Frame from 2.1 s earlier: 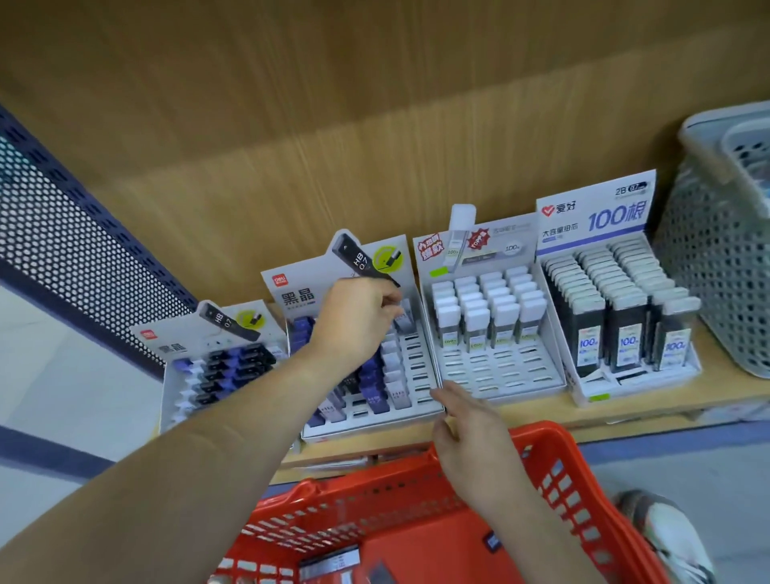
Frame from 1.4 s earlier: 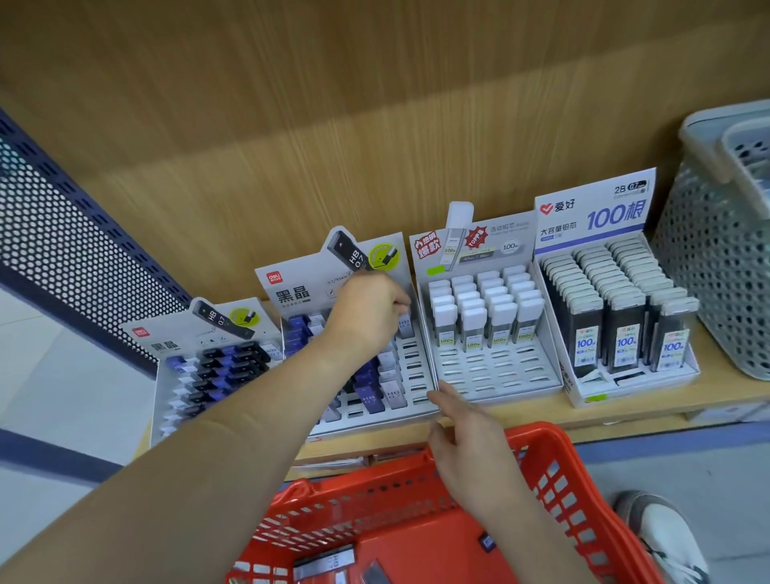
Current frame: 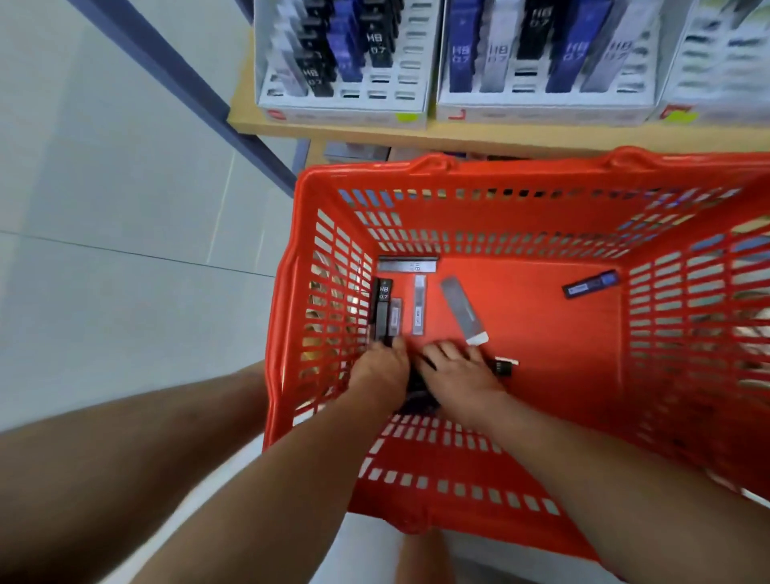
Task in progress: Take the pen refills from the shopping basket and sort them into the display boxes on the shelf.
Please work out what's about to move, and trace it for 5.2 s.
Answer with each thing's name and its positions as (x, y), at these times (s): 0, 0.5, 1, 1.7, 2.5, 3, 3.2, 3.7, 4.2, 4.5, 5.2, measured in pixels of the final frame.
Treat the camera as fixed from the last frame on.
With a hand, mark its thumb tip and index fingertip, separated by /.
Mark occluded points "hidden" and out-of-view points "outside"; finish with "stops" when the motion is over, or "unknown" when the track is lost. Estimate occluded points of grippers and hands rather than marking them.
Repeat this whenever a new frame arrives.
black lead refill tube: hidden hidden (452, 339) (519, 277) (448, 97) (359, 19) (338, 14) (372, 48) (379, 55) (376, 53) (371, 48)
blue lead refill tube: hidden (472, 356) (481, 303) (628, 219) (561, 86) (460, 95) (465, 140) (461, 118) (484, 76) (487, 51) outside
blue lead refill tube: hidden hidden hidden hidden (593, 50) (494, 56) (493, 93) (497, 91) (527, 63) (550, 44) outside
wide clear lead case with white cap: hidden hidden (501, 341) (584, 304) (538, 196) (464, 160) (464, 129) (471, 149) (493, 146) (509, 125) (491, 25)
white lead refill tube: hidden hidden (473, 334) (564, 219) hidden hidden hidden hidden (509, 66) hidden hidden
left hand: (399, 372)/(395, 328) (434, 357)/(423, 358) (467, 313)/(481, 281) (551, 204)/(575, 100) outside outside outside (363, 17)/(366, 6) (368, 10)/(371, 22) outside/(484, 29) outside
right hand: (429, 394)/(411, 349) (471, 374)/(466, 363) (495, 349)/(455, 318) (530, 250)/(517, 238) (450, 132)/(464, 105) (423, 72)/(415, 99) (432, 124)/(437, 137) (431, 104)/(440, 137) (450, 90)/(454, 104) (461, 56)/(463, 84) outside/(453, 3)

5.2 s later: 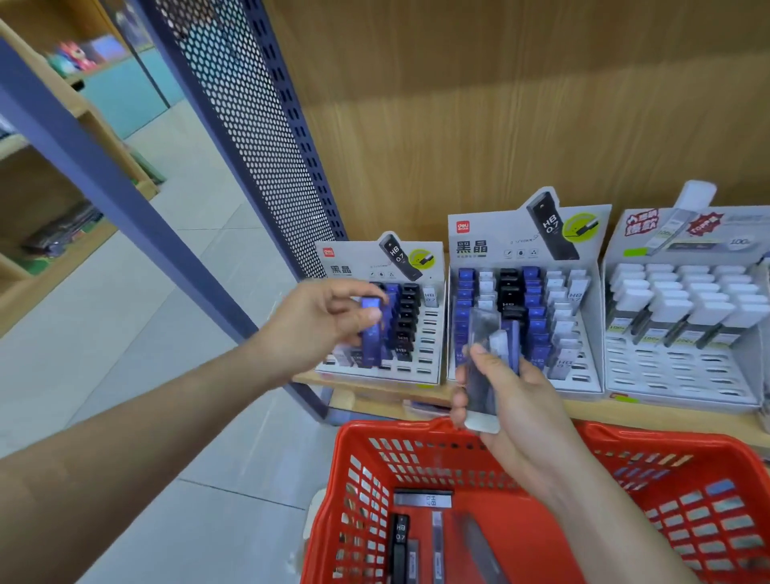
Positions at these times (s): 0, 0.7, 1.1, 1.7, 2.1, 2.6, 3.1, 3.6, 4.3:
blue lead refill tube: (372, 330) (328, 298) (337, 298) stops
blue lead refill tube: (513, 347) (420, 339) (421, 352) (421, 346) (421, 313) (426, 331) (325, 271) (336, 302) (338, 304)
wide clear lead case with white cap: (484, 371) (408, 364) (413, 386) (412, 376) (428, 375) (472, 313) (469, 323) (455, 353) (440, 349)
white lead refill tube: hidden (420, 343) (421, 358) (446, 339) (464, 325) (490, 306) (482, 304) (466, 331) (465, 339)
left hand: (377, 316)/(388, 301) (323, 290)/(332, 280) (331, 291)/(339, 283) (411, 303)/(420, 294) (403, 299)/(408, 302) (432, 355)/(447, 303) (319, 263)/(323, 253) (329, 296)/(337, 288) (335, 300)/(343, 296)
right hand: (463, 346)/(459, 355) (389, 345)/(381, 348) (390, 371)/(395, 375) (396, 361)/(397, 364) (409, 361)/(411, 366) (436, 311)/(447, 312) (454, 313)/(436, 312) (438, 342)/(425, 340) (431, 356)/(420, 347)

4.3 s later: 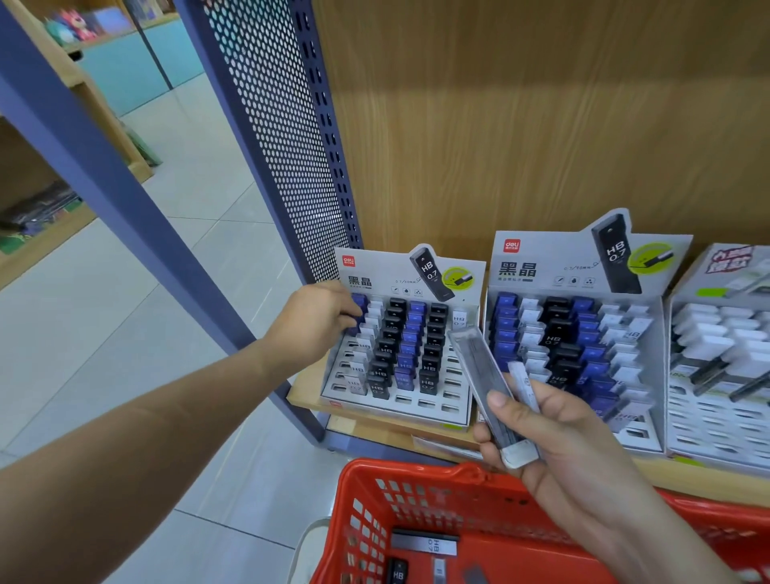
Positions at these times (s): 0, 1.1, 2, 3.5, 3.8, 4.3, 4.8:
wide clear lead case with white cap: (492, 396) outside outside outside outside outside outside
white lead refill tube: (525, 388) outside outside outside outside outside outside
left hand: (350, 315)/(359, 312) (731, 390)/(736, 397) outside outside outside outside (760, 371)/outside
right hand: (483, 406)/(463, 390) outside outside outside outside outside outside

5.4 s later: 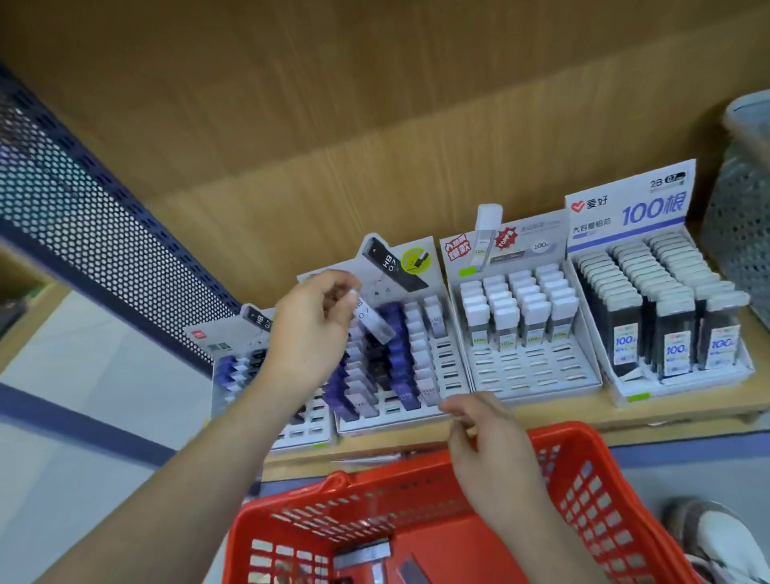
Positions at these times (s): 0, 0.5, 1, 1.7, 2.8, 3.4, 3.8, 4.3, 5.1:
white lead refill tube: (371, 318) (278, 356) (309, 359) stops
black lead refill tube: hidden hidden hidden hidden hidden (405, 551) (379, 535) (320, 501) (302, 513)
blue lead refill tube: hidden hidden hidden hidden hidden hidden (405, 512) (413, 544) (423, 539)
bunch of lead refill tubes: hidden hidden hidden hidden outside (455, 561) (451, 532) (445, 533) (443, 510)
left hand: (349, 296)/(362, 290) (269, 348)/(276, 339) (292, 358)/(304, 358) (353, 541)/(374, 549) outside (413, 528)/(421, 530) (410, 546)/(414, 507) (354, 471)/(384, 492) (309, 492)/(314, 455)
right hand: (455, 425)/(432, 406) (342, 481)/(309, 441) (323, 479)/(313, 436) (464, 573)/(453, 564) outside (420, 543)/(404, 551) (411, 506)/(383, 510) (377, 528)/(385, 521) (360, 493)/(373, 504)

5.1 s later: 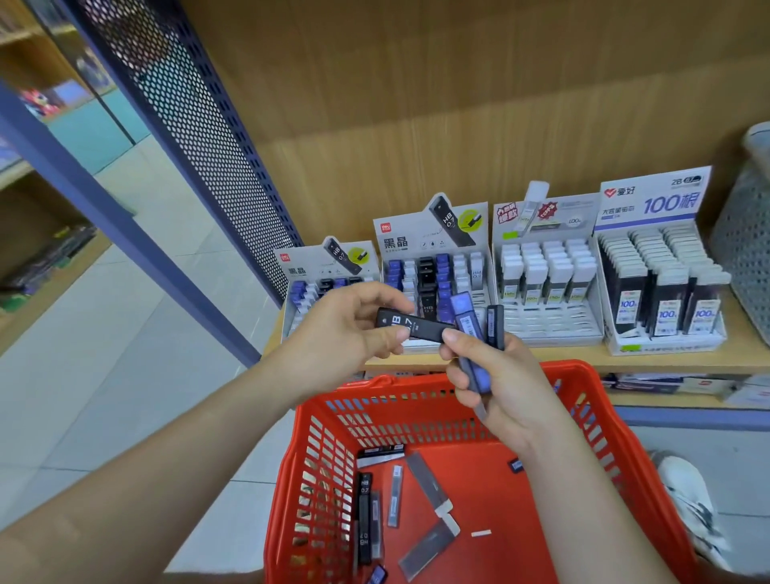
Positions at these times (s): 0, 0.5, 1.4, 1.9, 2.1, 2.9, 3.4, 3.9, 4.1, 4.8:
black lead refill tube: (414, 325) (300, 294) (344, 334) hidden hidden hidden (348, 335) stops
blue lead refill tube: (475, 365) (433, 358) (398, 364) (403, 358) (410, 360) (394, 339) (311, 323) (328, 329) stops
blue lead refill tube: (464, 315) (414, 323) (374, 323) (391, 312) (396, 308) (405, 291) (388, 322) (386, 334) (390, 333) (384, 327)
bunch of lead refill tubes: (491, 349) (441, 347) (405, 352) (412, 345) (418, 343) (436, 315) (412, 346) (408, 358) stops
left hand: (404, 333)/(409, 312) (281, 286)/(287, 274) (335, 324)/(343, 317) (372, 311)/(367, 323) (409, 328)/(398, 337) (397, 348)/(396, 325) (330, 306)/(294, 314) (328, 319)/(328, 321) (329, 323)/(331, 327) (323, 330)/(320, 319)
right hand: (439, 334)/(444, 346) (405, 346)/(405, 351) (375, 347)/(379, 360) (394, 324)/(383, 352) (399, 323)/(386, 347) (405, 305)/(408, 321) (382, 337)/(382, 348) (378, 351)/(380, 364) (381, 351)/(381, 361) (378, 346)/(373, 358)

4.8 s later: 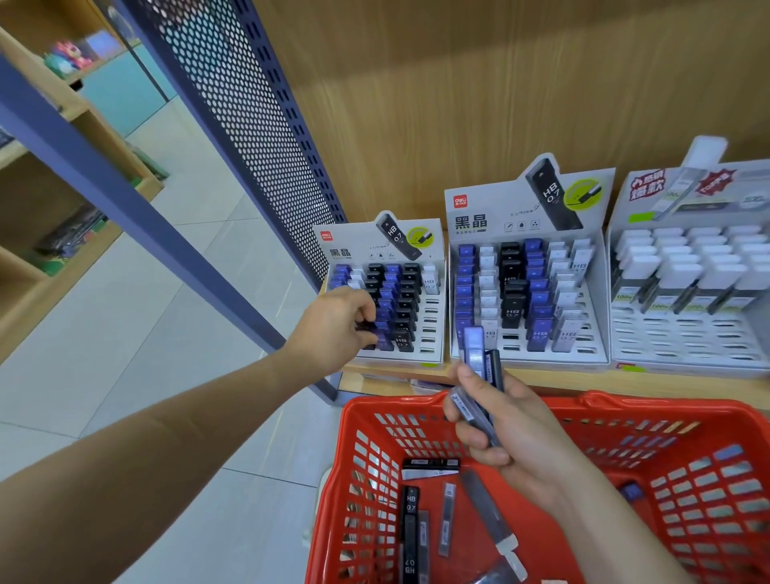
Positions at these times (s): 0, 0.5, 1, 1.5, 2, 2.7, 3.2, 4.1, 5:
blue lead refill tube: (474, 354) (436, 356) (338, 302) (316, 294) (330, 299) (337, 298) (333, 290) stops
white lead refill tube: (473, 415) (452, 428) (450, 382) (422, 357) (427, 358) (426, 353) (422, 358) (418, 368) (427, 286)
bunch of lead refill tubes: (491, 383) (464, 393) (461, 390) (435, 354) (439, 357) (443, 355) (447, 355) (472, 341) (486, 357)
left hand: (372, 332)/(370, 318) (443, 342)/(451, 337) (323, 301)/(331, 283) (315, 278)/(302, 291) (324, 280)/(318, 289) (329, 288)/(328, 296) (415, 347)/(424, 323) (414, 317)/(420, 309) (421, 274)/(423, 274)
right hand: (455, 370)/(443, 381) (425, 380)/(418, 413) (420, 377)/(420, 383) (401, 343)/(386, 345) (408, 348)/(392, 348) (412, 341)/(400, 337) (415, 323)/(403, 347) (404, 338)/(412, 340) (461, 339)/(436, 348)

